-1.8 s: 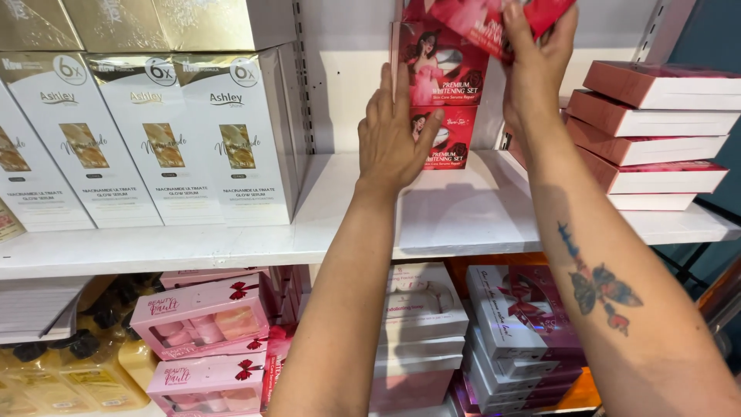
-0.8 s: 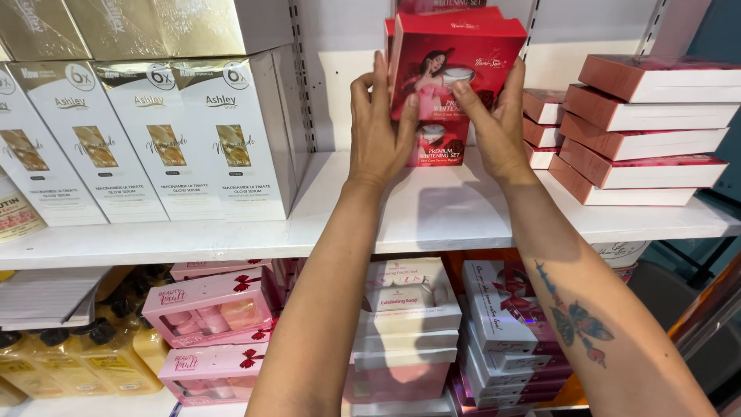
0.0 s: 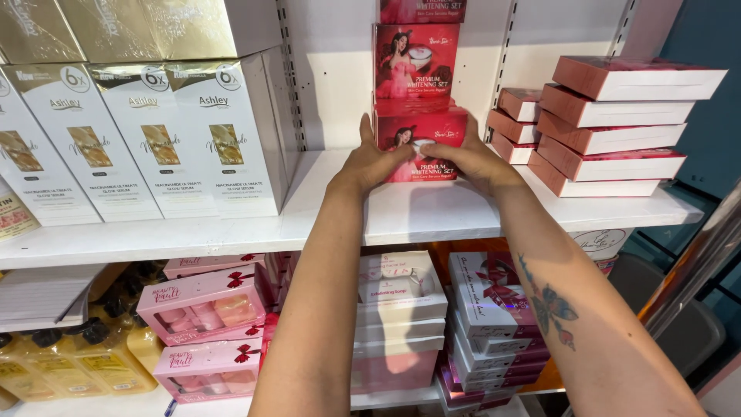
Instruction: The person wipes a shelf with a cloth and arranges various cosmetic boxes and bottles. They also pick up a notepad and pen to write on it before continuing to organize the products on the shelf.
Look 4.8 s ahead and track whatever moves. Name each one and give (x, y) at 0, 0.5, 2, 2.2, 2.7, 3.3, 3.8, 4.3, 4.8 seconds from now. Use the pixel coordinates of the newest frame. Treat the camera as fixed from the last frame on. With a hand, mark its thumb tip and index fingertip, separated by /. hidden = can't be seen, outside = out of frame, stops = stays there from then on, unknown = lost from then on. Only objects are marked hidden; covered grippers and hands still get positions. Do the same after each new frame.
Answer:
first stack of red whitening set boxes: (421, 145) (417, 146) (648, 17) (659, 17) (648, 23) (624, 28) stops
left hand: (409, 151)/(363, 119) (417, 187)/(389, 136) (680, 7)/(585, 17) (678, 37)/(601, 11) (657, 54)/(588, 21) (512, 129)/(462, 87) (427, 153)/(393, 103) (410, 148)/(384, 93) (394, 114)/(344, 85)
right hand: (424, 147)/(446, 109) (426, 182)/(433, 133) outside outside outside (701, 35)/outside (491, 115)/(530, 62) (424, 98)/(461, 61) (426, 69)/(463, 54)

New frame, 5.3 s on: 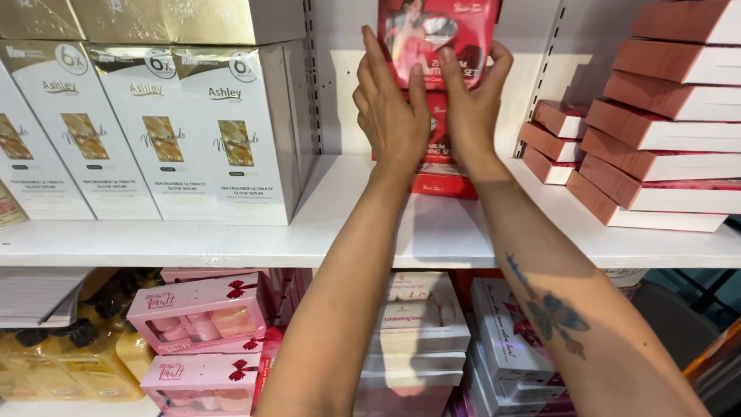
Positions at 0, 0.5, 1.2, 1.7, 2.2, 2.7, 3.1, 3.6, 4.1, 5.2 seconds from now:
second stack of red whitening set boxes: (437, 75) (455, 89) (442, 128) (451, 148) (451, 173) (465, 200) (447, 270) (302, 395) (297, 386) (302, 348)
left hand: (420, 65)/(365, 30) (419, 82)/(381, 82) (406, 78)/(371, 105) (425, 108)/(414, 137) (420, 136)/(412, 156) (427, 171)/(405, 162) (401, 289)/(364, 237) (237, 393)/(256, 349) (264, 335)/(269, 321) (275, 339)/(263, 317)
right hand: (443, 57)/(479, 40) (481, 64)/(517, 41) (469, 98)/(474, 111) (486, 115)/(502, 128) (502, 155)/(490, 163) (529, 200)/(529, 183) (524, 318)/(511, 265) outside/(362, 382) outside outside/(297, 382)

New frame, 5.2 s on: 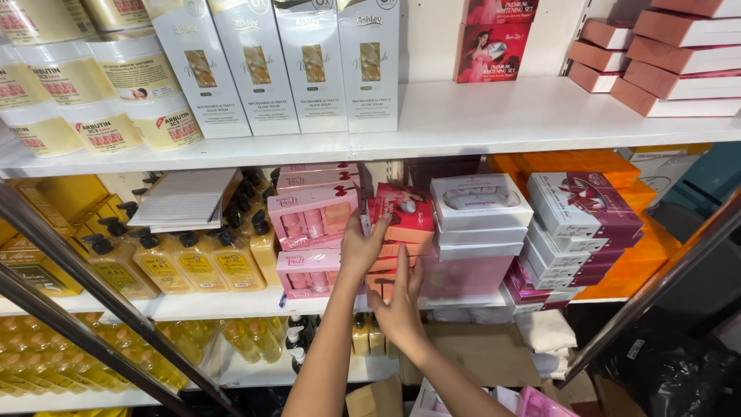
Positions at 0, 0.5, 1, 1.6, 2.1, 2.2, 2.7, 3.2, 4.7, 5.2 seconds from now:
second stack of red whitening set boxes: (402, 226) (414, 206) stops
pair of red whitening set boxes: (500, 12) (500, 12) (500, 12) (500, 12) outside outside outside outside (507, 118) (423, 197)
single red whitening set box: (491, 53) (491, 53) (491, 53) (491, 53) (491, 53) (491, 53) (491, 53) (514, 49) (494, 68) (494, 68)
left hand: (387, 216)/(364, 209) (444, 167)/(401, 135) (555, 48)/outside (521, 24)/outside (537, 11)/outside (543, 5)/outside outside (505, 14)/(470, 6) (495, 123)/(451, 114) (382, 172)/(373, 181)
right hand: (373, 292)/(405, 246) (471, 188)/(501, 141) (568, 36)/outside outside outside outside outside outside (524, 160)/(573, 106) (422, 255)/(474, 201)

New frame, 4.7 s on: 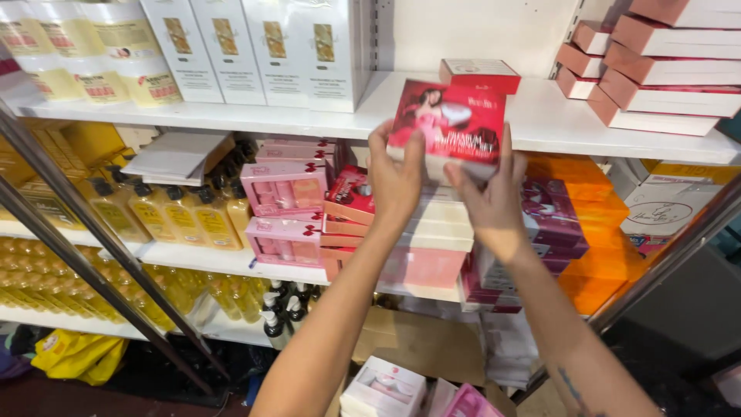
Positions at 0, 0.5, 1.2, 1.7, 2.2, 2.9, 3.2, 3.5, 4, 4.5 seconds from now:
pair of red whitening set boxes: (449, 130) (364, 195) (364, 177) (359, 173) (365, 177) stops
single red whitening set box: (479, 75) (479, 75) (479, 75) (479, 75) (479, 75) (474, 75) (474, 78) (484, 92) (493, 126) (373, 256)
left hand: (421, 134)/(392, 120) (330, 167)/(329, 174) (352, 172)/(334, 165) (344, 184)/(314, 159) (438, 143)/(407, 96) (462, 117)/(431, 75) (464, 117)/(430, 72) (481, 96)/(442, 63) (445, 164)/(432, 131) (355, 279)/(354, 257)
right hand: (450, 173)/(505, 125) (347, 249)/(397, 205) (351, 207)/(375, 173) (350, 210)/(371, 171) (454, 126)/(465, 96) (463, 103)/(487, 63) (468, 100)/(483, 77) (480, 116)/(495, 93) (507, 166)/(515, 130) (417, 289)/(418, 272)

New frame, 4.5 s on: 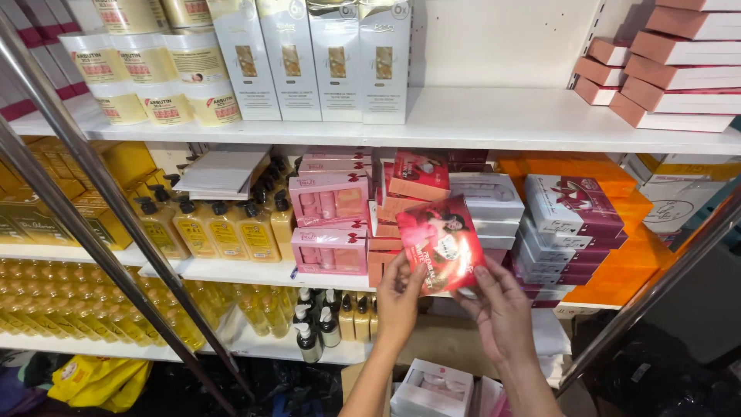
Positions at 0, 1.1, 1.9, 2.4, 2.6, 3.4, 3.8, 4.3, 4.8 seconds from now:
single red whitening set box: (442, 244) (448, 245) (483, 209) stops
grey cloth: hidden hidden outside outside outside (464, 396) (449, 381) (422, 338) (429, 324)
white windowed cosmetic box: (433, 389) (433, 389) (433, 389) (445, 404) (447, 399) (437, 376) (428, 371) (454, 344) (455, 347)
left hand: (423, 268)/(415, 250) (427, 288)/(411, 259) (408, 326)/(399, 307) (419, 382)/(414, 373) (422, 387)/(410, 377) (439, 382)/(418, 371) (421, 362)/(429, 376) (405, 338)/(422, 337) (408, 332)/(417, 330)
right hand: (485, 272)/(481, 257) (505, 261)/(494, 261) (511, 230)/(528, 223) outside outside (440, 393)/(462, 362) (437, 396)/(437, 366) (429, 368)/(416, 338) (431, 339)/(426, 311)

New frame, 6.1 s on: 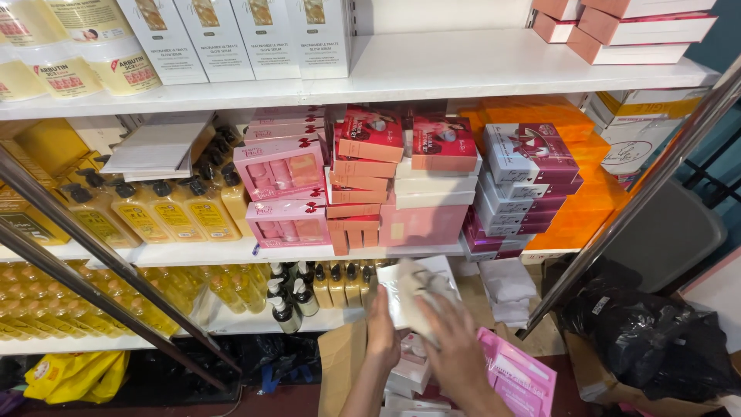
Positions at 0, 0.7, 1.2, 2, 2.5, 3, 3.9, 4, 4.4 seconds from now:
grey cloth: (419, 295) (450, 258) (463, 263) (476, 58) (486, 55) (436, 312) (388, 323) (383, 317) (418, 254)
white windowed cosmetic box: (417, 292) (417, 283) (411, 258) (417, 59) (403, 64) stops
white windowed cosmetic box: (411, 365) (411, 365) (411, 365) (411, 365) (411, 365) (399, 353) (394, 312) (402, 301) (385, 309)
left hand: (380, 293)/(394, 287) (385, 281)/(395, 278) (373, 251)/(395, 249) (419, 83)/(369, 57) (399, 84)/(363, 63) (384, 321)/(374, 323) (369, 313)/(379, 320) (369, 310)/(385, 311) (363, 295)/(377, 289)
right hand: (422, 337)/(421, 299) (434, 289)/(437, 257) (449, 288)/(460, 247) (470, 97)/(475, 47) (472, 89)/(484, 52) (434, 325)/(439, 301) (379, 353)/(381, 321) (362, 361)/(360, 324) (396, 274)/(402, 249)

